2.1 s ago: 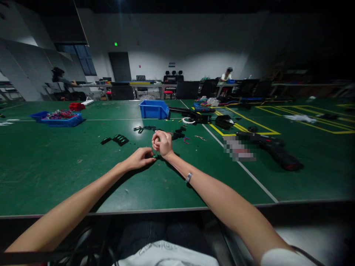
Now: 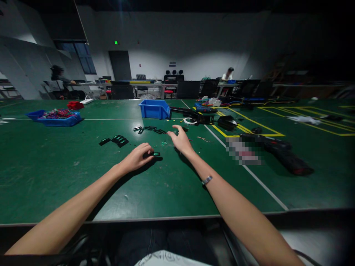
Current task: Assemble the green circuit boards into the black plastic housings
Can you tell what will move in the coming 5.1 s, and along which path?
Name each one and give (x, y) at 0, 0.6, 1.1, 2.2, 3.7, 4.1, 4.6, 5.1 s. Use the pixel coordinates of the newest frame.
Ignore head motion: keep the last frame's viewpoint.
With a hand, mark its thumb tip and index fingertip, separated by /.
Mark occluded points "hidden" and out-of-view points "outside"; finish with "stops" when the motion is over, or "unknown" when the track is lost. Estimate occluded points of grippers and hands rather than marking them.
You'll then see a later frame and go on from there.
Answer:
green-handled screwdriver: hidden (167, 145) (176, 147) stops
black housing with green circuit board: (156, 154) (149, 146) (148, 146) (150, 150) stops
black plastic housing cover: (137, 129) (137, 129) (137, 129) hidden (144, 142) (145, 144) (149, 142) (149, 143)
left hand: (154, 157)/(153, 155) (148, 148)/(148, 146) (148, 148)/(148, 146) (143, 131)/(143, 131) (141, 142)/(145, 139) (141, 142)/(145, 141) (145, 143)/(146, 143) (146, 144)/(147, 145)
right hand: (168, 134)/(170, 128) (165, 147)/(165, 144) (152, 146)/(149, 139) (151, 153)/(150, 153) (149, 154)/(149, 155) (149, 154)/(149, 156) (149, 154)/(149, 151) (149, 153)/(151, 139)

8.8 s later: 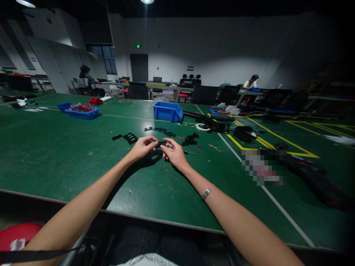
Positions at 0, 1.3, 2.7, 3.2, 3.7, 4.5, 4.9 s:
right hand: (162, 146)/(163, 140) (162, 146)/(162, 141) (164, 143)/(162, 145) (164, 142)/(164, 151) stops

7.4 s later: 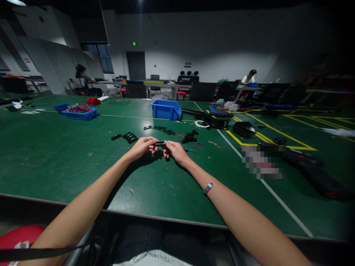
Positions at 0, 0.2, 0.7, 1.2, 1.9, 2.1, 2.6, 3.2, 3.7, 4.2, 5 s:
left hand: (158, 141)/(159, 144) (159, 143)/(159, 144) (158, 141)/(158, 143) (158, 142)/(159, 144) (158, 142)/(158, 143) (157, 141)/(158, 143) (161, 146)/(161, 145) (161, 147)/(160, 147) (162, 146)/(161, 145) (160, 140)/(152, 150) (159, 141)/(153, 149)

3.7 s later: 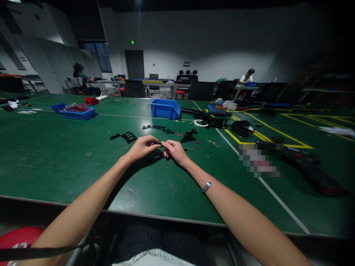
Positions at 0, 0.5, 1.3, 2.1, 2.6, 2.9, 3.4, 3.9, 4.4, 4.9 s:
black housing with green circuit board: (159, 144) (159, 144) (159, 143) (158, 144) (158, 141) (158, 141) (158, 142) (123, 129) (116, 137) hidden
black plastic housing cover: (159, 143) (159, 143) (159, 143) (158, 143) (158, 140) (158, 140) (158, 142) (123, 129) (116, 137) hidden
left hand: (161, 146)/(160, 144) (159, 140)/(151, 150) (158, 141)/(152, 148) (158, 141)/(151, 148) (158, 143)/(155, 143) (157, 144)/(157, 140) (157, 144)/(157, 142) (124, 130)/(122, 130) (117, 139)/(114, 141) (117, 130)/(116, 130)
right hand: (162, 142)/(165, 150) (163, 141)/(164, 148) (162, 142)/(162, 148) (162, 143)/(162, 148) (161, 143)/(161, 142) (161, 145)/(160, 140) (160, 146)/(160, 139) (160, 146)/(160, 139) (160, 146)/(160, 140) (178, 133)/(177, 130)

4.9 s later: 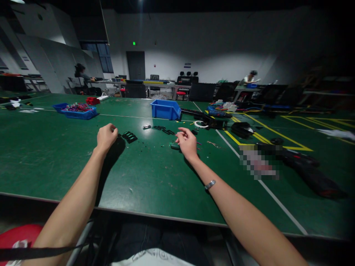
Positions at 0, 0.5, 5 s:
right hand: (178, 134)/(177, 130) (174, 146)/(175, 146) unknown

